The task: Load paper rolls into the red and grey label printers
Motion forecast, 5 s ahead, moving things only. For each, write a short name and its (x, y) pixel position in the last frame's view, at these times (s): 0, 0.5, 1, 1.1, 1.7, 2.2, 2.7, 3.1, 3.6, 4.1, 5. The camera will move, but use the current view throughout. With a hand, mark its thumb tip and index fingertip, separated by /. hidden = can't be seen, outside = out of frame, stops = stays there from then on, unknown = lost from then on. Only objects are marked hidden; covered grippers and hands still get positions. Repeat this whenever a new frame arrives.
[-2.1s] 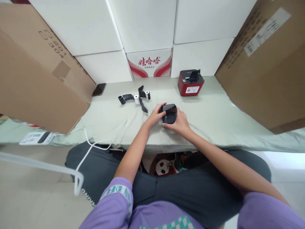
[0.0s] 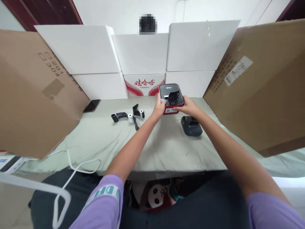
red label printer: (171, 99) (159, 127) stops
thin paper roll with black strip: (115, 118) (115, 118) (115, 118) (115, 118) (115, 118) (115, 118) (115, 118) (115, 118) (115, 118) (112, 108) (157, 121)
black paper roll with crumpled strip: hidden hidden hidden hidden hidden hidden (122, 120) (117, 130) stops
right hand: (174, 110)/(176, 100) (163, 136)/(165, 125) (161, 136)/(167, 123) (161, 136)/(168, 123) (160, 136)/(168, 123) (161, 136)/(167, 122) (161, 136)/(167, 123) (161, 137)/(167, 123) (160, 137)/(167, 123) (160, 137)/(167, 123) (163, 135)/(167, 122)

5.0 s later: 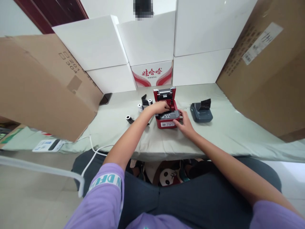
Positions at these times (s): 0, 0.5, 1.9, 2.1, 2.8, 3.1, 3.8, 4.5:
red label printer: (167, 114) (167, 114) (166, 114) (166, 113) (167, 114) (167, 114) (179, 89) (190, 90)
left hand: (168, 110)/(170, 112) (169, 111)/(171, 113) (159, 110)/(157, 98) (158, 109)/(155, 99) (160, 112)/(158, 102) (160, 111)/(158, 101) (183, 98)/(174, 82) (193, 113)/(189, 100)
right hand: (171, 121)/(175, 109) (176, 93)/(174, 88) (174, 109)/(173, 96) (173, 108)/(173, 96) (175, 111)/(170, 101) (174, 110)/(170, 100) (183, 99)/(181, 90) (206, 97)/(206, 97)

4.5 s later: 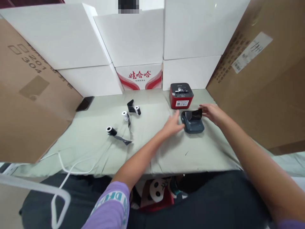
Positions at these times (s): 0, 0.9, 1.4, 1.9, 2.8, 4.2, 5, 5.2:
grey label printer: (193, 122) (157, 139) (157, 138) (157, 136) (157, 134) (156, 128) (161, 135) (160, 138)
white paper roll with long black strip: (125, 116) (125, 116) (125, 116) (125, 116) (125, 116) hidden (130, 115) (144, 118)
black paper roll with wide strip: hidden hidden hidden hidden (159, 127) (122, 116) (121, 123) (121, 123)
left hand: (183, 122)/(179, 107) (156, 154)/(148, 131) (156, 153)/(149, 132) (156, 153)/(149, 132) (157, 152)/(150, 131) (158, 150)/(152, 131) (158, 149)/(155, 135) (157, 149)/(154, 133)
right hand: (197, 105)/(197, 105) (167, 130)/(162, 128) (166, 133)/(161, 129) unknown

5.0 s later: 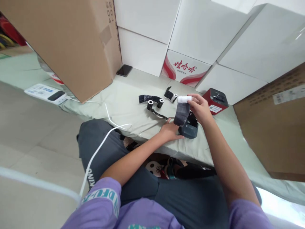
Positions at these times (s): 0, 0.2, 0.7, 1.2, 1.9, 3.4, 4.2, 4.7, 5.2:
grey label printer: (190, 127) (188, 129) (190, 127) (190, 125) (191, 126) (190, 127) (223, 127) (224, 129) (224, 129)
white paper roll with long black strip: (184, 99) (200, 107) (208, 119) (197, 121) (191, 120) hidden hidden hidden hidden
left hand: (183, 137)/(183, 125) (183, 137)/(183, 123) (184, 125)/(187, 120) (186, 115)/(189, 110) (180, 131)/(184, 124) (180, 134)/(190, 122) (177, 133)/(190, 121) (190, 123)/(197, 113) (211, 99)/(210, 98)
right hand: (187, 100)/(187, 96) (202, 112)/(204, 109) (214, 121)/(212, 121) (200, 126)/(202, 123) (193, 122)/(190, 118) (184, 135)/(193, 122) (216, 131)/(230, 126) (248, 118)/(248, 114) (212, 107)/(218, 102)

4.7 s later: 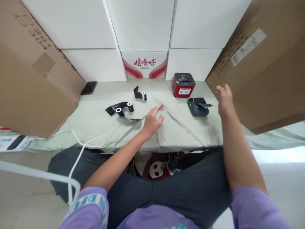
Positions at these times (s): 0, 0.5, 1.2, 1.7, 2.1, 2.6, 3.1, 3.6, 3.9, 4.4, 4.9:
red label printer: (183, 85) (182, 83) (167, 104) stops
thin paper roll with black strip: hidden hidden hidden hidden hidden (166, 101) (166, 99) (142, 102) (142, 104) (142, 106) (142, 106)
paper roll with short black strip: (144, 96) (144, 96) (144, 96) (144, 96) (144, 96) (144, 96) (144, 96) (144, 96) (144, 96) (144, 87) (151, 89)
left hand: (162, 115)/(165, 103) (178, 83)/(178, 83) (157, 104)/(158, 100) (158, 103)/(162, 98) (157, 97)/(160, 93) (161, 100)/(166, 102) (162, 100)/(166, 102) (143, 104)/(144, 99) (142, 103)/(142, 101) (147, 91)/(147, 88) (151, 86)/(153, 83)
right hand: (214, 89)/(214, 85) (182, 90)/(186, 83) (168, 114)/(174, 104) (169, 115)/(174, 103) (168, 114)/(174, 100) stops

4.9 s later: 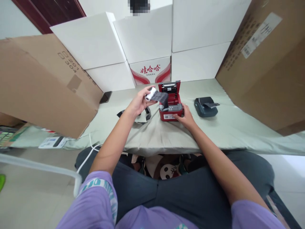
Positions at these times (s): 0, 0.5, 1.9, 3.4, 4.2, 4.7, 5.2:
red label printer: (171, 107) (171, 107) (170, 108) (169, 105) (170, 106) (190, 83) (191, 87)
paper roll with short black strip: (152, 94) (159, 95) (166, 104) hidden hidden hidden hidden
left hand: (150, 91)/(153, 88) (161, 99)/(161, 94) (170, 104)/(168, 99) (166, 114)/(170, 108) (169, 118)/(162, 97) (188, 94)/(183, 74) (200, 108)/(190, 95)
right hand: (172, 115)/(177, 102) (172, 115)/(177, 102) (172, 115)/(177, 102) (177, 100)/(174, 95) (173, 116)/(171, 99) (192, 90)/(192, 79) (214, 93)/(211, 94)

